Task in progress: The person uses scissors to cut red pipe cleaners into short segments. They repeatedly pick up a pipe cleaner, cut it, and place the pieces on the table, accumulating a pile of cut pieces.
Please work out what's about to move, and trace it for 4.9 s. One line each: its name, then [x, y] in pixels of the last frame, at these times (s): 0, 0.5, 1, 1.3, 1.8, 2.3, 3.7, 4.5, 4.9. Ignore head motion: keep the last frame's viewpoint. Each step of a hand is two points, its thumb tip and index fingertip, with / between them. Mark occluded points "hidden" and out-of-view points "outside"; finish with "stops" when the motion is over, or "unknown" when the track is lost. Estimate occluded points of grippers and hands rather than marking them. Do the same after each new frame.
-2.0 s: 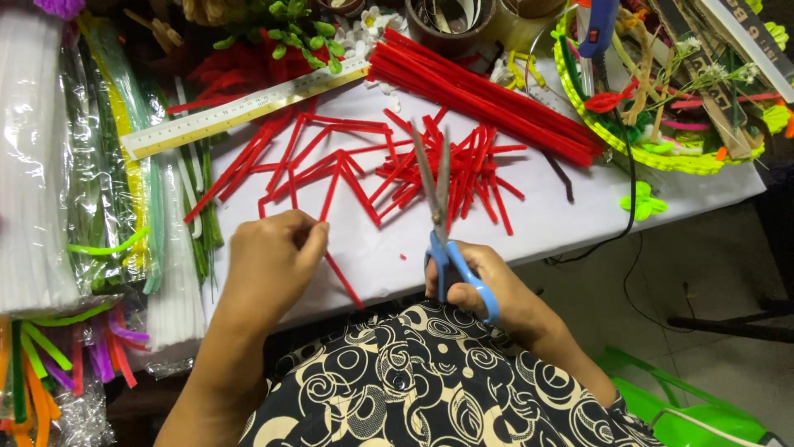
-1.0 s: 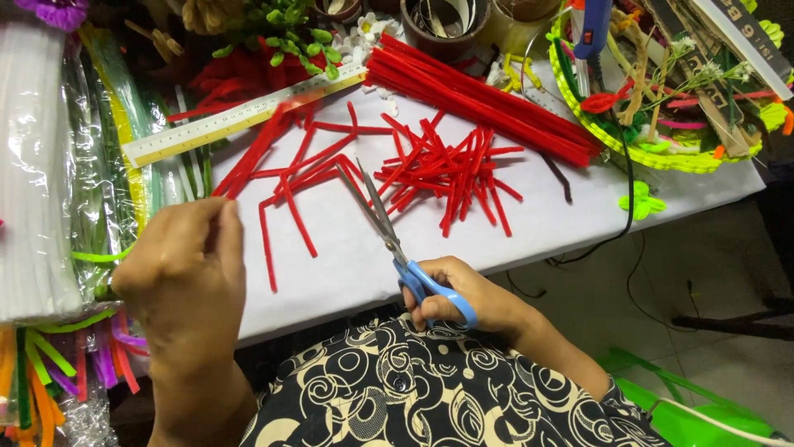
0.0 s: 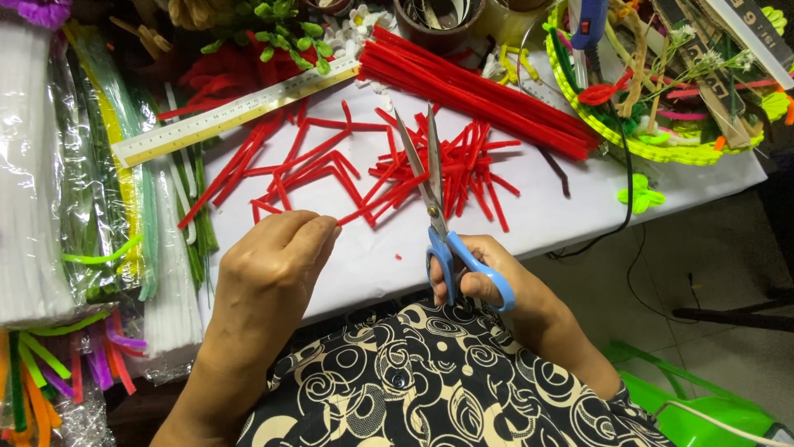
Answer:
blue-handled scissors: [434, 212] [437, 210] [453, 185] [463, 190] [408, 227] [424, 224] [475, 183] [461, 200] [419, 229]
bent red pipe cleaner: [376, 202] [376, 202] [379, 180] [343, 138] [393, 189] [410, 196] hidden hidden hidden
bent red pipe cleaner: [278, 176] [278, 176] [278, 176] [278, 176] [278, 176] [278, 176] [296, 156] [314, 70] [316, 68]
left hand: [333, 226]/[325, 229] [331, 224]/[323, 232] [349, 199]/[344, 201] [337, 166]/[335, 167] [382, 195]/[381, 194] [406, 202]/[405, 196] [304, 159]/[298, 151] [289, 120]/[281, 107] [296, 124]/[291, 121]
right hand: [461, 285]/[434, 280] [464, 281]/[443, 279] [469, 238]/[460, 258] [485, 262]/[433, 247] [427, 312]/[419, 290] [433, 301]/[438, 285] [502, 250]/[447, 252] [482, 274]/[441, 269] [445, 308]/[420, 298]

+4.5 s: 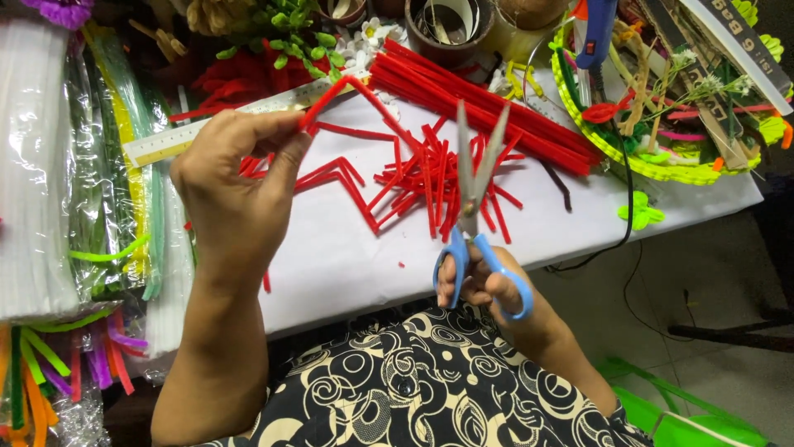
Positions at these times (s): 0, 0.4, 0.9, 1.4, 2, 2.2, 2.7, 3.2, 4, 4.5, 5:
blue-handled scissors: [469, 211] [427, 238] [447, 216] [455, 215] [479, 192] [475, 190] [489, 191] [430, 226] [451, 205] [457, 195] [412, 231]
bent red pipe cleaner: [341, 84] [341, 81] [412, 188] [427, 191] [419, 180] [416, 178] [379, 160] [426, 169] [459, 177] hidden hidden
left hand: [307, 128]/[300, 116] [313, 132]/[309, 129] [380, 191]/[388, 195] [391, 196]/[401, 199] [372, 197]/[371, 190] [374, 196]/[376, 190] [360, 184]/[355, 169] [404, 188]/[406, 172] [431, 189]/[438, 179] [395, 136]/[405, 125] [316, 193]/[320, 177]
right hand: [489, 285]/[446, 278] [452, 317]/[425, 307] [465, 289]/[424, 282] [473, 288]/[442, 283] [503, 241]/[465, 261] [498, 240]/[464, 262] [526, 238]/[446, 245] [450, 308]/[429, 291] [457, 263]/[456, 276] [527, 232]/[445, 270] [455, 243]/[410, 298]

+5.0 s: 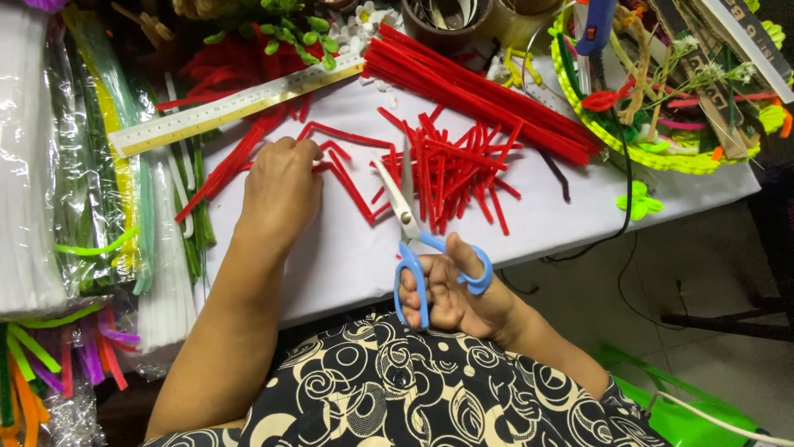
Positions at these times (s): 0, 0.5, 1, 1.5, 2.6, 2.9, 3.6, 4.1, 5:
blue-handled scissors: [407, 219] [416, 214] [420, 207] [411, 215] [436, 195] [450, 182] [413, 224] [415, 218] [483, 187]
bent red pipe cleaner: [347, 137] [346, 131] [345, 138] hidden hidden hidden hidden [428, 173] [429, 134]
left hand: [309, 180]/[312, 164] [313, 132]/[307, 115] [332, 140]/[333, 130] [320, 141]/[322, 135] [343, 177]/[347, 180] [331, 171]/[332, 172] [367, 159]/[358, 153] [397, 181]/[400, 178] [421, 143]/[409, 133]
right hand: [452, 230]/[405, 287] [462, 225]/[411, 281] [464, 217]/[412, 271] [462, 261]/[400, 292] [478, 244]/[434, 273] [484, 229]/[445, 257] [444, 295]/[404, 286] [430, 298]/[410, 284] [500, 257]/[459, 258]

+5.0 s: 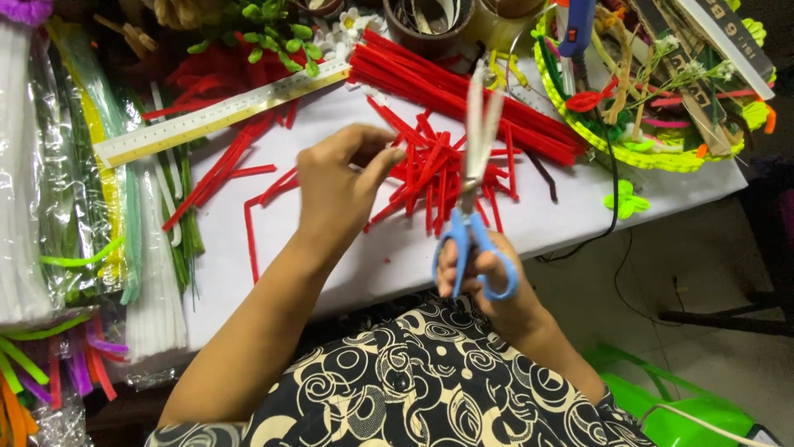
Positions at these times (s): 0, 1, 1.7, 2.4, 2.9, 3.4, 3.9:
blue-handled scissors: [469, 190] [432, 191] [409, 207] [412, 194] [399, 174] [475, 182] [475, 180]
bent red pipe cleaner: hidden [328, 129] [385, 174] [384, 173] [295, 145] hidden hidden
left hand: [406, 148]/[395, 138] [288, 173]/[281, 169] [337, 182]/[339, 196] [335, 182]/[335, 198] [280, 177]/[273, 177] [400, 156]/[392, 144] [361, 180]/[365, 179]
right hand: [485, 259]/[448, 260] [446, 260]/[425, 269] [425, 272]/[396, 272] [428, 256]/[413, 267] [434, 236]/[378, 243] [540, 233]/[448, 254] [529, 228]/[449, 247]

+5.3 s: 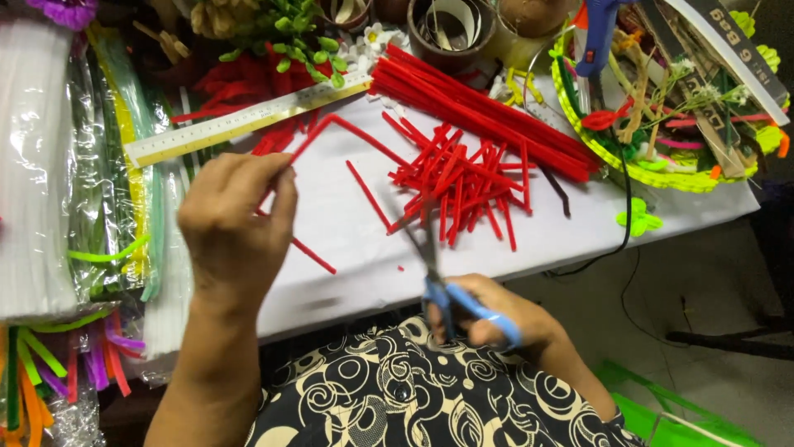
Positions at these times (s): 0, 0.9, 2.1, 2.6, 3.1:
blue-handled scissors: [431, 258] [432, 218] [454, 187] [420, 227] [435, 221]
bent red pipe cleaner: [301, 149] [419, 200] [383, 168] [415, 158] [455, 190]
left hand: [285, 167]/[286, 161] [372, 207]/[376, 214] [352, 188]/[340, 180] [390, 172]/[382, 161] [414, 193]/[421, 183]
right hand: [476, 340]/[433, 325] [454, 280]/[418, 284] [472, 242]/[444, 261] [436, 292]/[411, 286] [453, 292]/[429, 281]

